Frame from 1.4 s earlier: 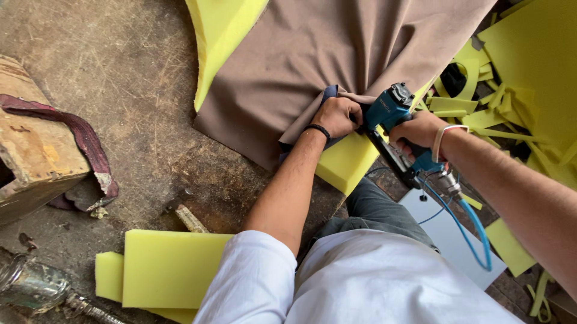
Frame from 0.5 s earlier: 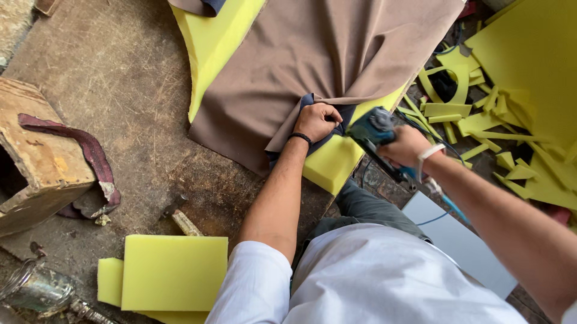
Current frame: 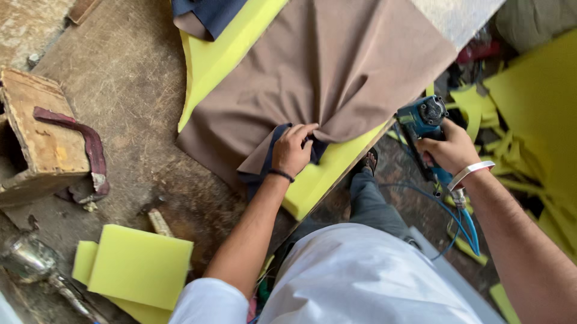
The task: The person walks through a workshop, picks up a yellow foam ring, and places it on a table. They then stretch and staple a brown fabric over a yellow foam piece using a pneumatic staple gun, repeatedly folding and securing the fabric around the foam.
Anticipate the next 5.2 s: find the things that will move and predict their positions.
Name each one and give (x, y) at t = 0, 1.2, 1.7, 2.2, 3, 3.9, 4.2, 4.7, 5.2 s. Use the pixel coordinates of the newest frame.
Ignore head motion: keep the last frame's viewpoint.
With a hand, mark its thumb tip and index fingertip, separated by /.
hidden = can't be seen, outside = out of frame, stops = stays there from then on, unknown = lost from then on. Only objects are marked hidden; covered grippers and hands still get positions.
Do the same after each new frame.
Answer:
blue pneumatic staple gun: (427, 137) outside outside stops
brown fabric with navy backing: (320, 86) (308, 87) (294, 99) (292, 97) (308, 84) (336, 91) (335, 96) (348, 94) (340, 84)
left hand: (310, 142)/(315, 126) (308, 113)/(304, 108) (330, 88)/(305, 85) (317, 93)/(298, 91) (218, 126)/(196, 119) (321, 182)/(330, 170) (314, 195)/(322, 187) (287, 134)/(285, 129) (309, 151)/(277, 120)
right hand: (419, 143)/(423, 136) outside outside outside (284, 149)/(281, 149) (306, 146)/(302, 148) (306, 146)/(301, 148) (299, 139)/(294, 140) (291, 124)/(286, 123)

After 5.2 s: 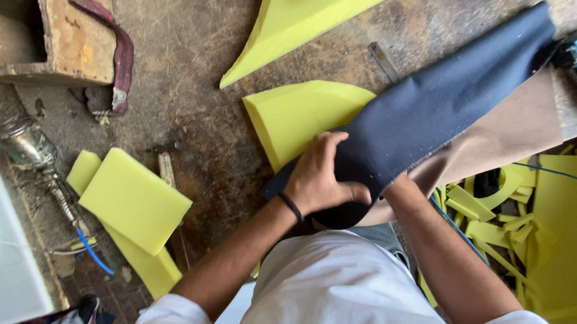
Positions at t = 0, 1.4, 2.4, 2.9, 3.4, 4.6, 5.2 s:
brown fabric with navy backing: (433, 131) (417, 132) (427, 138) (420, 131) (413, 128) (416, 136) (412, 134)
left hand: (360, 186)/(344, 137) (336, 199)/(348, 183) (334, 135)/(332, 140) (332, 137)/(333, 129) (319, 129)/(320, 124) (320, 120)/(322, 112) (312, 118)/(320, 107)
right hand: (351, 137)/(344, 132) (332, 144)/(326, 142) (350, 145)/(342, 141) (351, 161)/(365, 119) (326, 143)/(330, 137) (322, 123)/(326, 121) (320, 119)/(322, 118)

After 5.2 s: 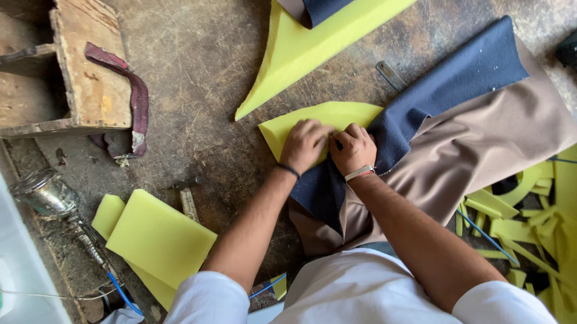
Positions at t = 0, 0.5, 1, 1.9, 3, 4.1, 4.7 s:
blue pneumatic staple gun: (569, 50) (569, 50) (569, 50) (547, 87) (383, 165) (375, 159) (370, 159)
brown fabric with navy backing: (428, 144) (437, 141) (443, 132) (428, 135) (442, 148) (433, 143) (433, 143)
left hand: (324, 138)/(331, 126) (316, 152)/(321, 129) (312, 149)/(317, 131) (309, 147)/(321, 130) (341, 136)/(341, 135) (342, 135)/(346, 133) (346, 119)/(348, 117)
right hand: (333, 138)/(335, 137) (326, 155)/(327, 135) (324, 152)/(319, 140) (522, 96)/(531, 93) (372, 170)/(378, 181) (370, 165)/(374, 175) (364, 162)/(367, 170)

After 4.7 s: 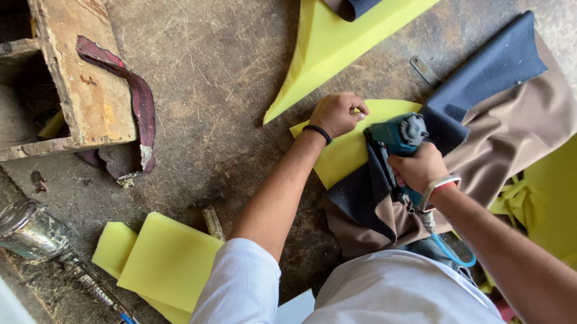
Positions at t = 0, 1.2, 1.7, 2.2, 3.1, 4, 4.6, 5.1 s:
blue pneumatic staple gun: (402, 155) (401, 153) (395, 151) (403, 151) (404, 151) (394, 147) (503, 112) (501, 19)
brown fabric with navy backing: (464, 135) (466, 134) (469, 133) (470, 135) (468, 130) (467, 136) (457, 145) (426, 135)
left hand: (366, 114)/(367, 112) (370, 151)/(366, 141) (367, 154)/(365, 147) (360, 160)/(365, 142) (363, 160)/(360, 139) (365, 158)/(365, 146) (379, 170)/(367, 130) (321, 112)/(288, 109)
right hand: (393, 158)/(396, 166) (391, 158)/(397, 166) (382, 157)/(394, 157) (391, 152)/(392, 158) (392, 158)/(392, 160) (384, 151)/(392, 154) (483, 121)/(487, 113) (478, 47)/(481, 3)

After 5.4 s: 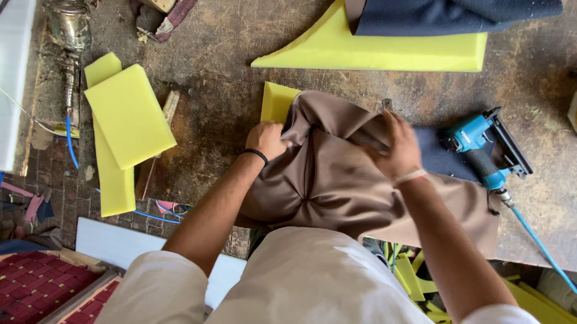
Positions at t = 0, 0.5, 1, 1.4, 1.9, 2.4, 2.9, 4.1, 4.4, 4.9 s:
brown fabric with navy backing: (361, 176) (360, 175) (364, 176) (368, 174) (369, 173) (370, 171) (369, 170) (390, 188) (391, 194) (374, 181)
left hand: (291, 143)/(278, 132) (288, 131)/(288, 131) (298, 152)/(288, 146) (292, 144)/(284, 138) (292, 142)/(284, 129) (278, 156)/(272, 153) (263, 148)/(256, 145) (344, 177)/(355, 130) (371, 161)/(383, 145) (343, 181)/(341, 161)
right hand: (367, 148)/(388, 111) (368, 102)/(379, 104) (335, 154)/(362, 152) (357, 150)/(366, 151) (355, 151)/(354, 144) (322, 170)/(322, 154) (318, 168)/(318, 156) (341, 177)/(336, 172) outside outside

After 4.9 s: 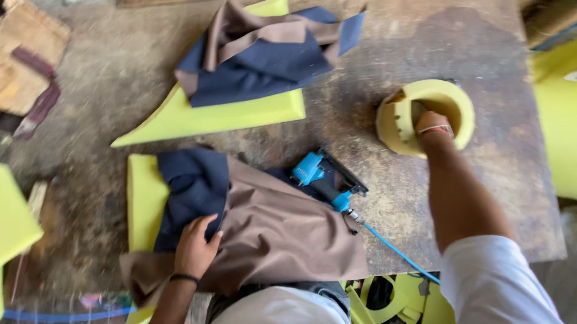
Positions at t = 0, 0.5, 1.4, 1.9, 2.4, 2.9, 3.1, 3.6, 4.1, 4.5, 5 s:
brown fabric with navy backing: (252, 225) (242, 217) (248, 218) (249, 217) (248, 216) (247, 217) (250, 217) (248, 218) (250, 221) (259, 215) (252, 217)
left hand: (222, 231)/(216, 214) (199, 234)/(195, 223) (181, 229)/(182, 223) (176, 228)/(177, 222) (174, 225)/(172, 220) (176, 228)/(172, 221) (179, 231)/(176, 220) (173, 233)/(172, 224) (175, 231)/(173, 221) (173, 229)/(171, 226) (177, 231)/(173, 219)
right hand: (417, 121)/(421, 118) (382, 127)/(393, 107) (208, 215)/(205, 213) (204, 212)/(200, 214) (171, 245)/(167, 219) (176, 233)/(180, 222) (176, 231)/(180, 221) (181, 229)/(182, 222) (200, 222)/(196, 208) (274, 180)/(273, 171) (176, 231)/(167, 224)

